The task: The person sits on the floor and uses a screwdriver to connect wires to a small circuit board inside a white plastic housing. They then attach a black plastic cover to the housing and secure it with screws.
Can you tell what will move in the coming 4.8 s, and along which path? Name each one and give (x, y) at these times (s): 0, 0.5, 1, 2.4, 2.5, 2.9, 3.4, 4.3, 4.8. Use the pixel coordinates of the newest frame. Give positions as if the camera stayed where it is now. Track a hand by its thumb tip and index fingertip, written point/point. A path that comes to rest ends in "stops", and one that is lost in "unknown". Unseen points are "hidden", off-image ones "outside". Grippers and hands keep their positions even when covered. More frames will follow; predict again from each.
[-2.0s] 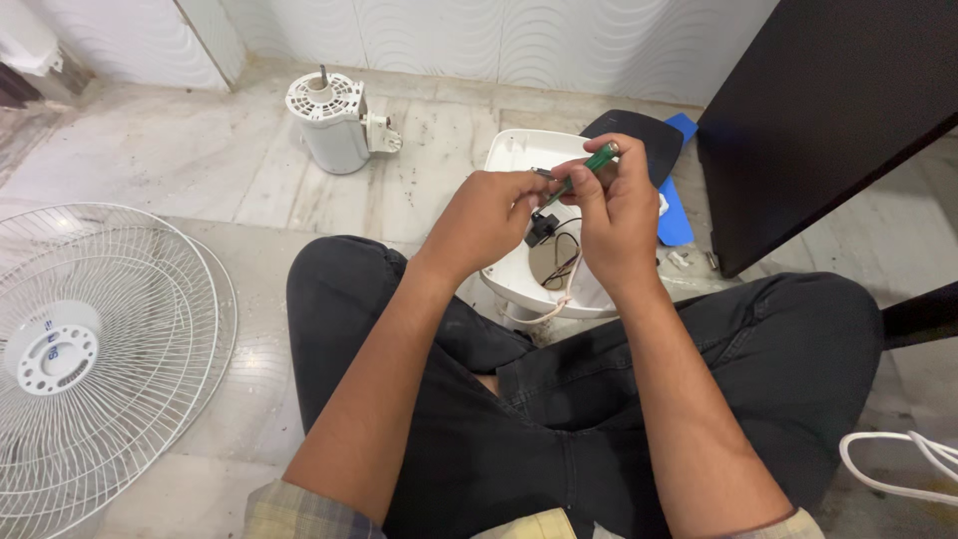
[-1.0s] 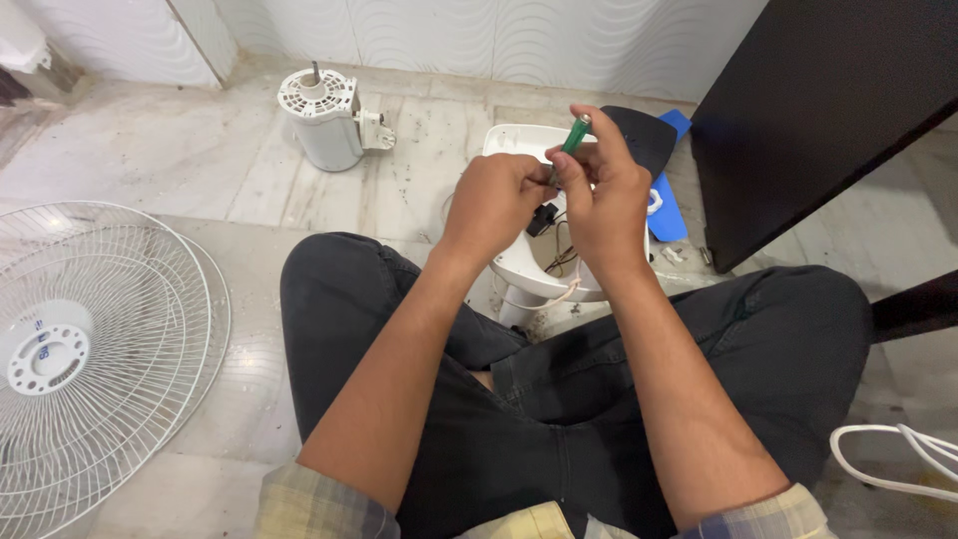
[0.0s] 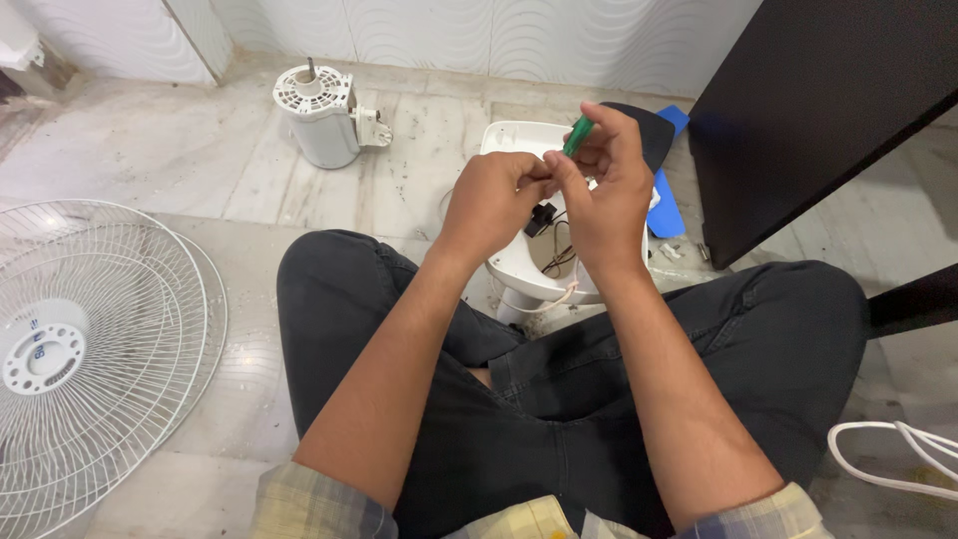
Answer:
green-handled screwdriver: (572, 145) (560, 149) (570, 152) (564, 156) (572, 153) (556, 159) (574, 162) stops
left hand: (555, 178)/(558, 174) (552, 189)/(537, 187) (561, 178)/(562, 172) (552, 182)/(543, 179) (554, 184)/(550, 176) (552, 191)/(539, 185) (557, 177)/(561, 169) stops
right hand: (551, 156)/(586, 108) (548, 159)/(568, 115) (566, 149)/(589, 115) (551, 171)/(577, 123) (558, 155)/(584, 122) (553, 166)/(563, 125) (575, 151)/(602, 129) (567, 154)/(591, 129) (568, 154)/(591, 129)

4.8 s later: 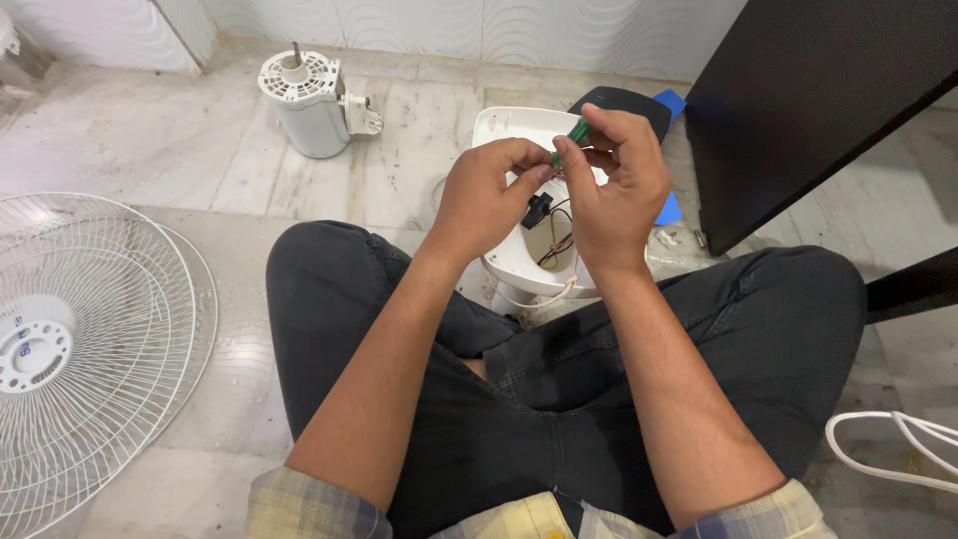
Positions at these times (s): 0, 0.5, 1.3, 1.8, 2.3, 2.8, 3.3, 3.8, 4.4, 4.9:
green-handled screwdriver: (566, 147) (565, 147) (564, 144) (565, 142) (560, 140) (558, 140) (570, 146) (568, 145) (601, 145) (626, 165)
left hand: (547, 169)/(550, 163) (547, 170)/(550, 164) (551, 171)/(555, 162) (556, 169)/(544, 166) (552, 168)/(547, 165) (549, 169)/(552, 163) (557, 174)/(554, 166) (534, 196)/(531, 186) (545, 200)/(530, 194) (547, 197)/(535, 190)
right hand: (560, 141)/(584, 113) (559, 141)/(581, 114) (558, 141)/(580, 109) (551, 155)/(582, 107) (556, 145)/(576, 101) (557, 149)/(571, 104) (571, 135)/(589, 97) (576, 138)/(590, 97) (619, 132)/(639, 97) (595, 159)/(633, 112)

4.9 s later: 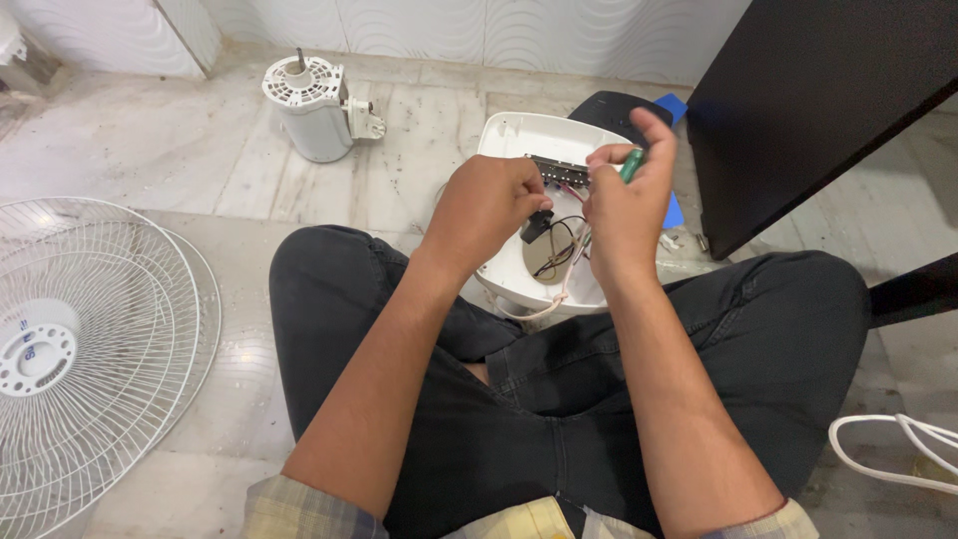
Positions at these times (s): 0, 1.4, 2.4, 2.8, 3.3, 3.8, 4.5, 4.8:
green-handled screwdriver: (627, 171) hidden (643, 217) (644, 219) (635, 220) (619, 227) (634, 220) (642, 213)
small black switch: (536, 226) (574, 192) (619, 164) (620, 163) (602, 174) (588, 181) (619, 157) (630, 150)
left hand: (548, 203)/(536, 196) (560, 175)/(543, 182) (526, 171)/(544, 172) (543, 189)/(564, 180) (559, 184)/(561, 174) (558, 183)/(560, 185) (547, 168)/(547, 156) (545, 171)/(539, 170)
right hand: (596, 165)/(634, 118) (597, 172)/(589, 185) (654, 144)/(630, 149) (658, 146)/(633, 146) (632, 150)/(611, 156) (614, 165)/(588, 170) (663, 141)/(635, 139) (677, 137)/(652, 134)

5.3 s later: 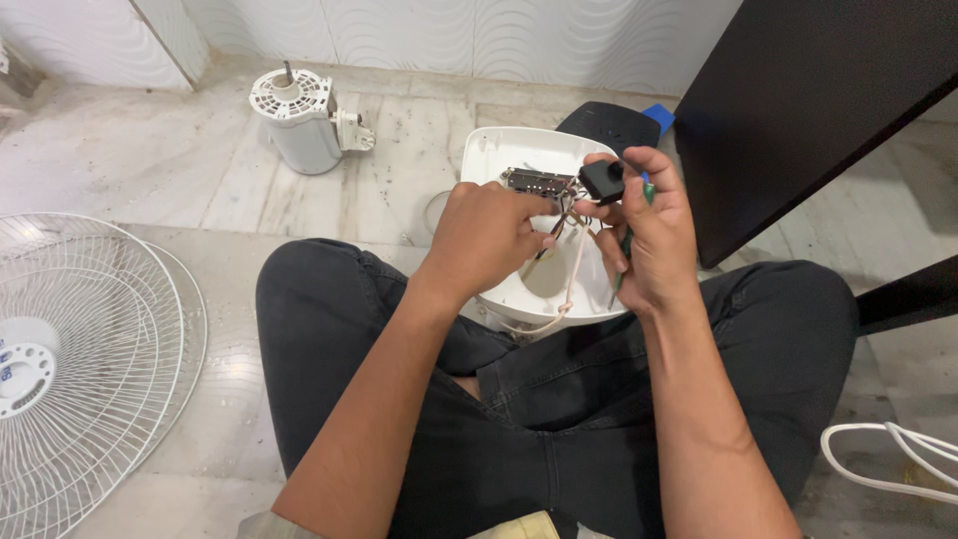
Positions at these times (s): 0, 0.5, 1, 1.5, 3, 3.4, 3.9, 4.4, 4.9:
green-handled screwdriver: (629, 240) (632, 241) (635, 238) (631, 239) (613, 212) (608, 214) (591, 224) (599, 222) (603, 221)
small black switch: (602, 180) (628, 168) (631, 167) (617, 170) (566, 200) (559, 193) (552, 186) (555, 188) (558, 194)
left hand: (552, 240)/(554, 219) (542, 241)/(538, 238) (545, 237)/(541, 232) (546, 235)/(542, 232) (562, 225)/(562, 194) (545, 207)/(560, 194) (536, 197)/(552, 182) stops
right hand: (641, 175)/(630, 157) (668, 159)/(651, 150) (669, 159)/(650, 149) (655, 160)/(640, 157) (586, 185)/(583, 200) (577, 190)/(572, 199) (543, 237)/(564, 168) (571, 224)/(566, 176) (573, 217)/(573, 201)

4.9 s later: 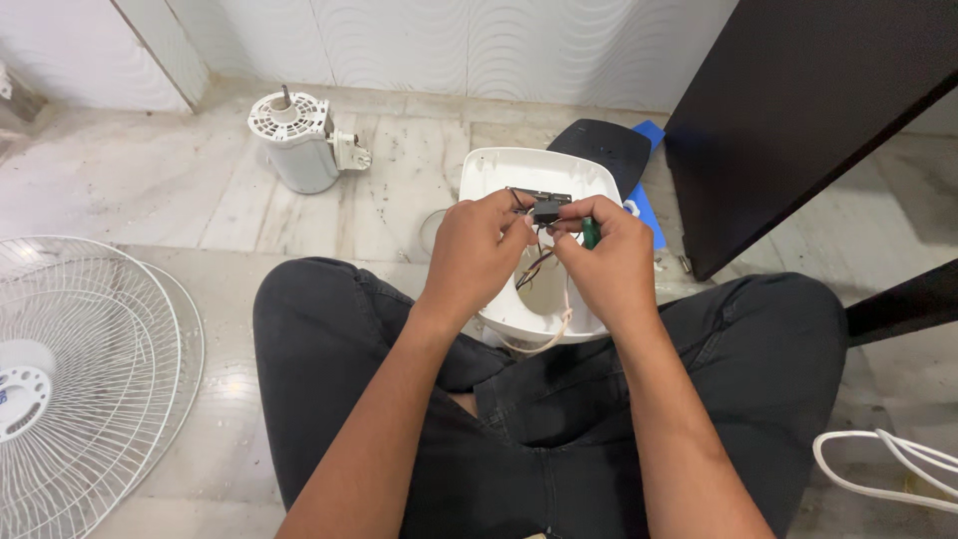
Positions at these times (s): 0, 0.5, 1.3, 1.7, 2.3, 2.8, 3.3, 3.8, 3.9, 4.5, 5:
green-handled screwdriver: (591, 237) (596, 232) (631, 249) (630, 257) (625, 256) (631, 255) (608, 246) (585, 237) (589, 232) (588, 229) (589, 261)
white plastic fan housing: (545, 246) (544, 244) (539, 241) (537, 241) (538, 240) (536, 242) (541, 240) (546, 244) (545, 243) (527, 236) (527, 236)
small black switch: (546, 211) (542, 205) (523, 198) (518, 195) (520, 196) (520, 196) (531, 199) (541, 217) (545, 213) (536, 207) (535, 207)
left hand: (530, 217)/(536, 202) (527, 215)/(531, 204) (503, 210)/(510, 191) (496, 208)/(508, 189) (498, 209)/(509, 189) (497, 210)/(507, 190) (511, 210)/(520, 194) (520, 222)/(534, 213) (523, 220)/(531, 207) (513, 219)/(518, 203) (516, 216)/(520, 210)
right hand: (562, 233)/(561, 218) (578, 232)/(563, 211) (613, 197)/(623, 191) (631, 186)/(642, 184) (605, 197)/(612, 193) (620, 198)/(630, 199) (567, 211)/(577, 193) (534, 236)/(542, 192) (545, 234)/(564, 188) (537, 224)/(549, 195) (549, 220)/(549, 197)

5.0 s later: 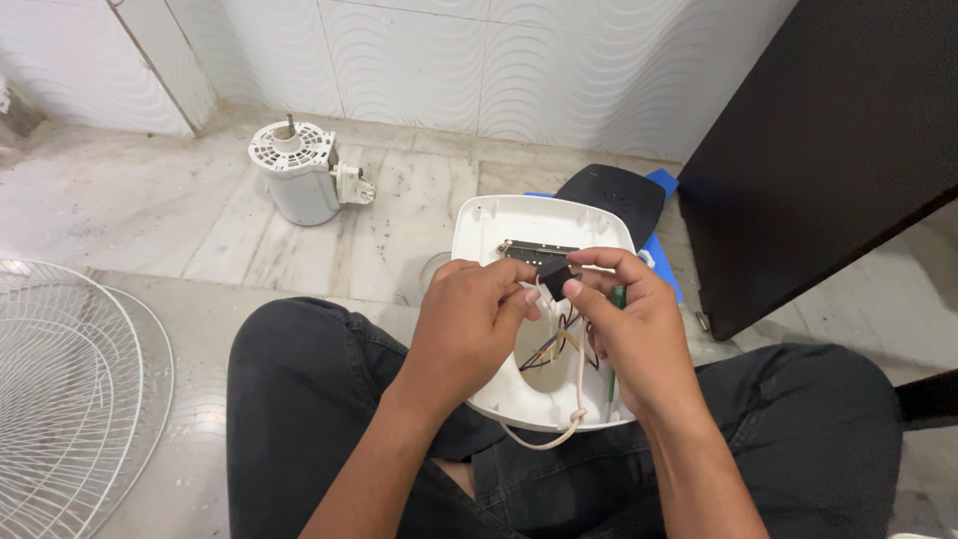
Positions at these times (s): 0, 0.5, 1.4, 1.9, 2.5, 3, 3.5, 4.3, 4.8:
white plastic fan housing: (545, 310) (550, 312) (551, 312) (554, 314) (554, 317) (553, 315) (553, 312) (557, 318) (567, 320)
small black switch: (555, 277) (588, 272) (557, 278) (561, 279) (556, 293) (552, 291) (555, 287) (553, 298) (547, 322)
left hand: (535, 291)/(538, 281) (538, 295)/(556, 283) (547, 295)/(540, 278) (554, 301)/(543, 288) (552, 296)/(549, 276) (551, 292)/(539, 275) (549, 296)/(537, 280) (529, 259)/(531, 265) (565, 288)/(539, 292)
right hand: (570, 291)/(571, 264) (606, 277)/(600, 261) (577, 303)/(579, 277) (582, 290)/(585, 275) (574, 297)/(584, 277) (568, 307)/(578, 271) (558, 309)/(572, 283) (565, 311)/(573, 289) (558, 327)/(558, 300)

